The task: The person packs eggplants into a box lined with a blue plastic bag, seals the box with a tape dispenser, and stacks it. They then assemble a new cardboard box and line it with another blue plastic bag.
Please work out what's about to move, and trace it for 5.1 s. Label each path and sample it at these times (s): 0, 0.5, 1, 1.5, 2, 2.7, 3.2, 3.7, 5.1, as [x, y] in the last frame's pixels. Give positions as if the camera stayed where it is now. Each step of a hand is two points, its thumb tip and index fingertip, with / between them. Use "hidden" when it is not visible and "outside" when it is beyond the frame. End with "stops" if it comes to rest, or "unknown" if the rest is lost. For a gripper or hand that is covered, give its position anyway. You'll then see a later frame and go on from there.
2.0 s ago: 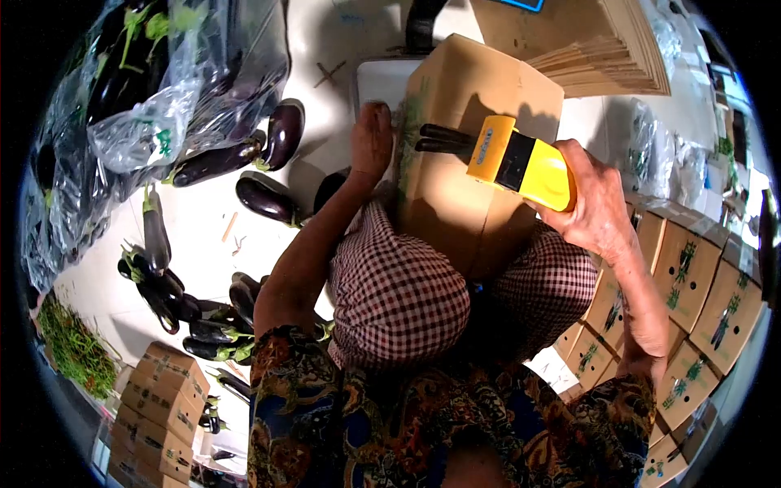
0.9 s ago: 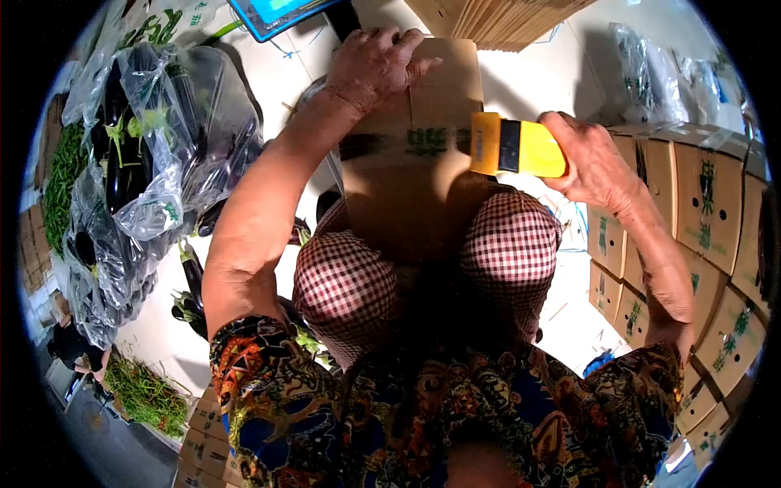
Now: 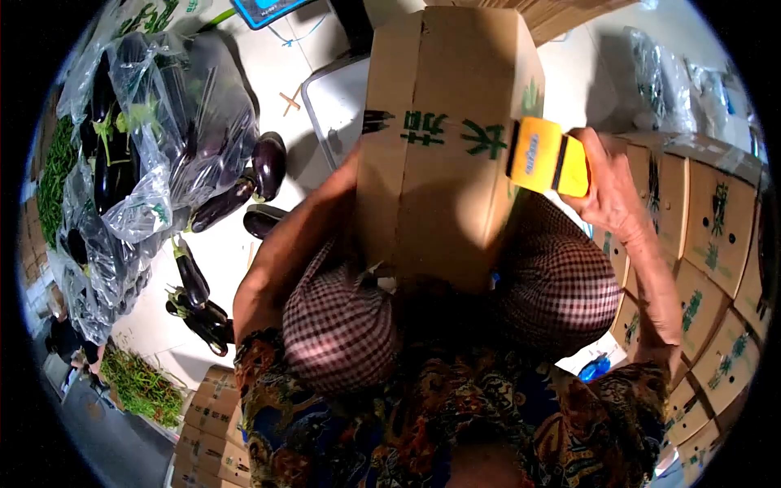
printed cardboard box: [445, 146] [391, 149] [381, 138] [390, 133] [419, 136] [356, 138] [350, 133] [345, 129] [447, 141]
yellow tape dispenser: [548, 160] [340, 125] [472, 134] [504, 144] [534, 151] [337, 128] [485, 140] [529, 171] [545, 103]
left hand: [356, 118]/[384, 124] [306, 106]/[323, 97] [308, 104]/[303, 93] [303, 106]/[313, 111] [324, 100]/[356, 104] [287, 96]/[289, 83] [278, 89]/[280, 98] [274, 91]/[279, 107] [342, 132]/[334, 114]
right hand: [559, 174]/[569, 147] [392, 139]/[386, 95] [511, 158]/[510, 117] [524, 152]/[529, 141] [550, 168]/[554, 138] [394, 151]/[394, 92] [505, 156]/[513, 126] [533, 183]/[544, 163] [543, 82]/[528, 76]

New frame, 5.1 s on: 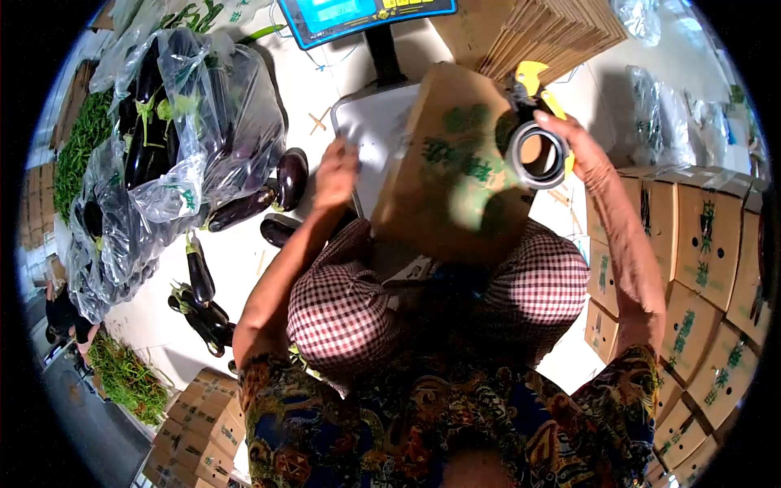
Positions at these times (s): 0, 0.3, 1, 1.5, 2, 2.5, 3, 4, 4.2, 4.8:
printed cardboard box: [454, 165] [454, 165] [425, 166] [435, 164] [444, 165] [444, 165] [444, 165] [444, 165] [444, 165] [430, 173]
yellow tape dispenser: [538, 134] [451, 119] [555, 177] [518, 211] [302, 234] [304, 195] [309, 179] [348, 161] [361, 153] [293, 168]
left hand: [365, 152]/[359, 136] [368, 171]/[381, 164] [338, 93]/[336, 91] [360, 86]/[353, 84] [391, 103]/[424, 124] [271, 136]/[285, 136] [264, 150]/[272, 156] [355, 145]/[351, 141] [355, 116]/[363, 106] [380, 103]/[358, 79]
right hand: [535, 115]/[526, 112] [457, 108]/[450, 101] [590, 158]/[560, 147] [554, 174]/[560, 148] [458, 187]/[490, 126] [442, 198]/[465, 132] [426, 191]/[438, 133] [425, 178]/[429, 129] [425, 178]/[427, 124] [433, 174]/[444, 134]

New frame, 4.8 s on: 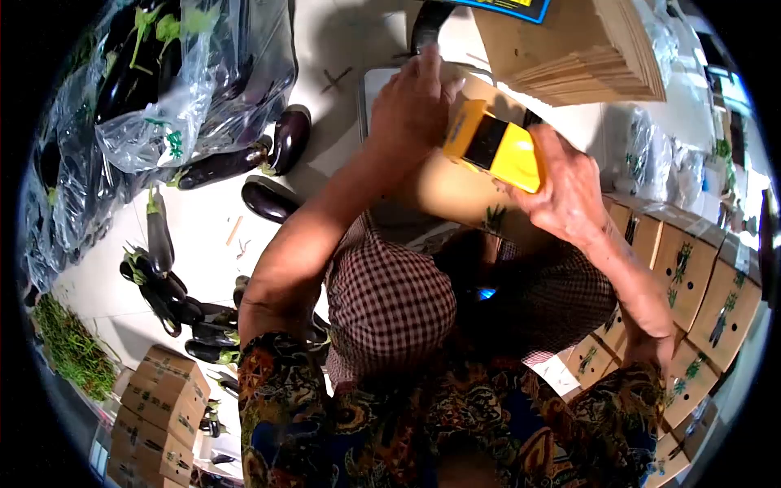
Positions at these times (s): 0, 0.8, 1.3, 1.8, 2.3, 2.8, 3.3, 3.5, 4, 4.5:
printed cardboard box: [464, 165] [490, 166] [494, 167] [486, 166] [486, 165] [486, 172] [451, 171] [434, 176] [459, 147] [623, 161]
yellow tape dispenser: [494, 146] [584, 212] [565, 208] [526, 205] [522, 213] [539, 170] stops
left hand: [457, 84]/[437, 51] [448, 78]/[437, 48] [453, 75]/[432, 46] [441, 69]/[412, 66] [447, 68]/[414, 70] [451, 84]/[420, 75] [412, 128]/[389, 113] [406, 147]/[387, 132] [446, 130]/[426, 113] [582, 135]/[561, 85]
right hand: [513, 176]/[534, 143] [596, 236]/[614, 214] [573, 225]/[588, 209] [532, 218]/[547, 197] [534, 227]/[546, 213] [528, 184]/[534, 176] [559, 166]/[528, 162] [525, 165]/[499, 164] [554, 150]/[524, 144] [685, 255]/[649, 224]

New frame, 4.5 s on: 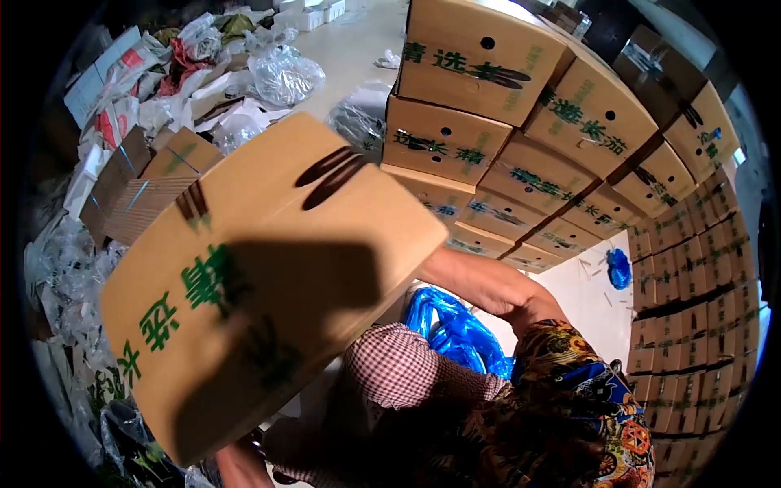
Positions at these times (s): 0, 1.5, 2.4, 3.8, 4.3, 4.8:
printed cardboard box: [262, 281] [437, 330] [443, 274] [719, 124] [652, 58] [640, 69]
left hand: [220, 354]/[205, 339] [379, 324]/[382, 284] [453, 317]/[437, 270] [703, 127]/[668, 73] [638, 49]/[588, 18] [616, 51]/[573, 26]
right hand: [340, 210]/[329, 240] [542, 316]/[516, 308] [580, 207]/[536, 195] unknown

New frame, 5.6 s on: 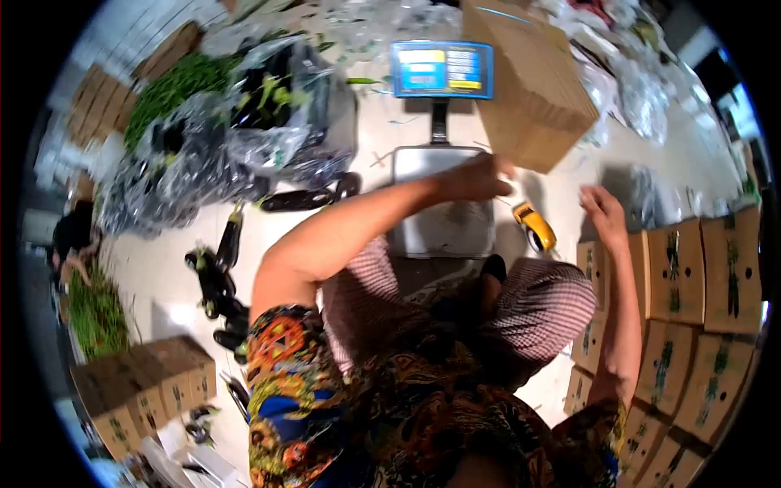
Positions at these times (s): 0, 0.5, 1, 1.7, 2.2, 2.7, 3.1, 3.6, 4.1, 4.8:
folding cardboard box blank: hidden hidden hidden hidden [593, 106] [578, 81] [580, 93] [590, 120] [592, 106] [593, 202]
left hand: [508, 195]/[511, 182] [548, 127]/[570, 103] [572, 118]/[590, 107] [573, 115]/[587, 107] [574, 116]/[590, 107] [569, 119]/[581, 102] [572, 114]/[577, 94] [590, 104]/[600, 106] [602, 153]/[604, 152] [622, 299]/[629, 295]
right hand: [586, 197]/[585, 192] [580, 147]/[578, 145] [592, 134]/[591, 133] [594, 129]/[596, 131] [586, 127]/[595, 126] [588, 110]/[592, 113] [584, 126]/[588, 127] [590, 130]/[598, 125] [595, 102]/[599, 108] [606, 219]/[613, 212]

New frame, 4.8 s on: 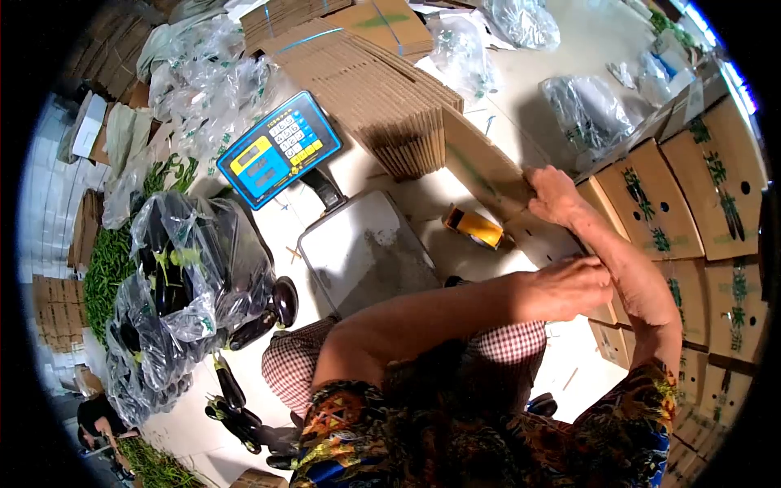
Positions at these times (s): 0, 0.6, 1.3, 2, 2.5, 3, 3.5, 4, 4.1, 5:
folding cardboard box blank: [506, 189] [555, 189] [327, 332] [363, 308] [368, 325] [357, 316] [354, 313] [336, 298] [338, 298] [350, 296]
left hand: [584, 304]/[591, 295] [423, 283]/[425, 276] [193, 238]/[209, 220] [249, 242]/[240, 207] [266, 308]/[242, 309] [297, 296]/[300, 288] [292, 319]/[277, 317] [296, 309]/[276, 303] [295, 308]/[285, 305] [179, 309]/[158, 302]
right hand: [531, 201]/[536, 184] [677, 286]/[681, 255] [358, 347]/[364, 326] [359, 278]/[364, 266] [295, 214]/[312, 195] [273, 216]/[280, 181] [274, 221]/[270, 180] [272, 216]/[274, 174] [273, 212]/[276, 171] [280, 196]/[282, 161]

